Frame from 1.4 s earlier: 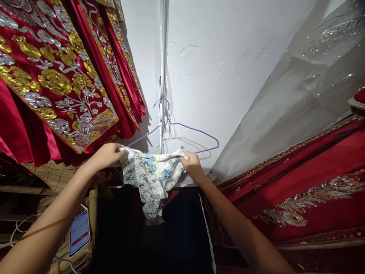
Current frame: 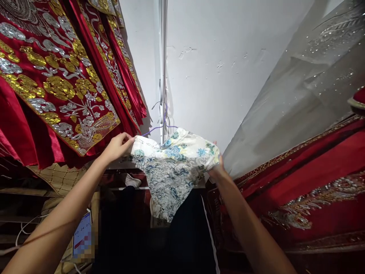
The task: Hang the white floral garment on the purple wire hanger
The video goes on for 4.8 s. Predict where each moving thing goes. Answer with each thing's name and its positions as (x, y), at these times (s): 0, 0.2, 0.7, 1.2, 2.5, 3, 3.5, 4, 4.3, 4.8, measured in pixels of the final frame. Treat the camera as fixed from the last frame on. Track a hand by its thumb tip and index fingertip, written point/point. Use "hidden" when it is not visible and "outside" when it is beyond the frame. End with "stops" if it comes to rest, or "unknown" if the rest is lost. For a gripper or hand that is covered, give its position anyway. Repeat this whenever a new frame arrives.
white floral garment: (172, 166) (177, 164) (168, 187) (143, 187) (162, 162) (159, 165) (159, 166) (164, 161) (176, 166) (156, 184)
purple wire hanger: (163, 129) (165, 126) (160, 134) (129, 153) (158, 131) stops
left hand: (135, 138)/(134, 141) (136, 135)/(137, 138) (170, 153)/(171, 152) (125, 148)/(124, 145) (169, 182)/(169, 174) (163, 136)/(152, 131) (162, 149)/(152, 149) (167, 164)/(161, 159) (163, 142)/(149, 127) (129, 159)/(130, 160)

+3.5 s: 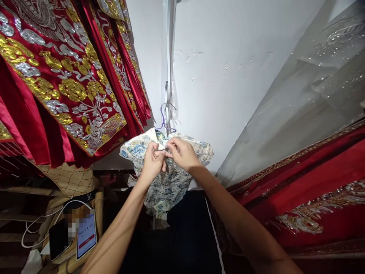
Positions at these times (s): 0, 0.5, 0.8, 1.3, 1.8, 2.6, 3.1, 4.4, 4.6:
white floral garment: (165, 167) (171, 162) (183, 167) (161, 186) (156, 189) (152, 184) (161, 183) (170, 173) (173, 165)
left hand: (169, 151)/(158, 151) (172, 166)/(166, 160) (169, 144)/(155, 129) (135, 160)/(135, 162) (171, 200)/(171, 190) (131, 175)/(127, 174) (137, 164)/(130, 164) (141, 137)/(143, 139) (140, 139)/(142, 140)
right hand: (169, 145)/(167, 149) (202, 126)/(199, 131) (242, 144)/(240, 150) (192, 178)/(191, 177) (156, 171)/(152, 175) (178, 154)/(175, 155) (186, 158)/(189, 162) (219, 136)/(200, 140) (233, 128)/(199, 135)

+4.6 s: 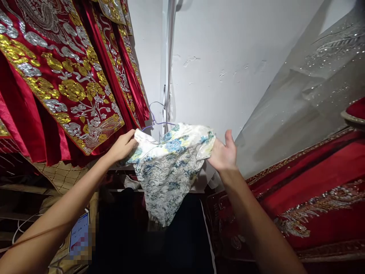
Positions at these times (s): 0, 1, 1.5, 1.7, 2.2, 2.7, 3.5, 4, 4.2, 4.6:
white floral garment: (169, 166) (160, 168) (160, 174) (154, 172) (152, 173) (161, 164) (157, 173) (168, 169) (172, 184) (170, 192)
purple wire hanger: (160, 126) (182, 135) (162, 144) (164, 141) stops
right hand: (228, 132)/(195, 137) (194, 157)/(202, 137) (194, 168)/(203, 153) (170, 186)/(167, 194) (164, 188)/(166, 197) (163, 181)/(159, 190) (166, 151)/(164, 158) (168, 188)/(167, 198) (186, 188)/(191, 199) unknown

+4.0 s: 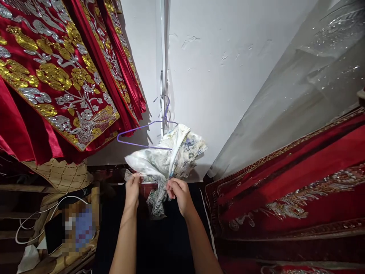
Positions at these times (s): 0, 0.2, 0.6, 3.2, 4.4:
white floral garment: (168, 161) (173, 176) (172, 184) (172, 162) (153, 165)
purple wire hanger: (153, 133) (153, 133) (153, 133) (167, 122) (150, 118)
left hand: (138, 170)/(138, 175) (148, 170)/(151, 170) (172, 169)/(177, 164) (140, 132)/(140, 131) (115, 148)/(133, 151)
right hand: (169, 180)/(168, 190) (187, 179)/(192, 189) unknown

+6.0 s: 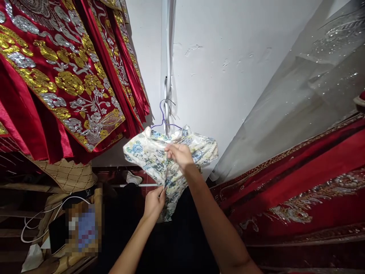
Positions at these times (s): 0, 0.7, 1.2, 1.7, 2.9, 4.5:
white floral garment: (168, 164) (160, 165) (170, 176) (165, 207) (155, 178) (165, 167)
left hand: (168, 190)/(167, 196) (151, 136)/(152, 137) (143, 179)/(143, 179) (169, 184)/(174, 184) (130, 151)/(131, 153) (135, 133)/(136, 136)
right hand: (166, 146)/(165, 153) (164, 148)/(164, 155) (161, 194)/(164, 206) (167, 200)/(162, 196) (182, 165)/(181, 165) (217, 133)/(197, 132)

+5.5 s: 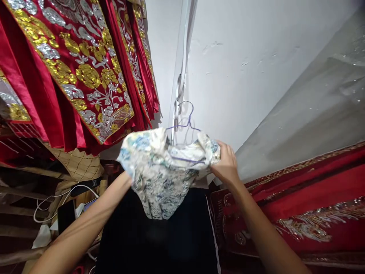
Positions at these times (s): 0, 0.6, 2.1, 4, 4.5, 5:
white floral garment: (165, 167) (166, 167) (175, 159) (168, 188) (167, 203) (165, 199)
purple wire hanger: (184, 140) (176, 132) stops
left hand: (158, 153)/(161, 157) (157, 179)/(154, 169) (174, 193)/(176, 195) (145, 170)/(148, 168) (170, 184)/(172, 169) unknown
right hand: (209, 158)/(213, 141) (194, 171)/(199, 159) (176, 184)/(173, 192) (162, 196)/(160, 199) (168, 188)/(159, 191) (179, 190)/(176, 186)

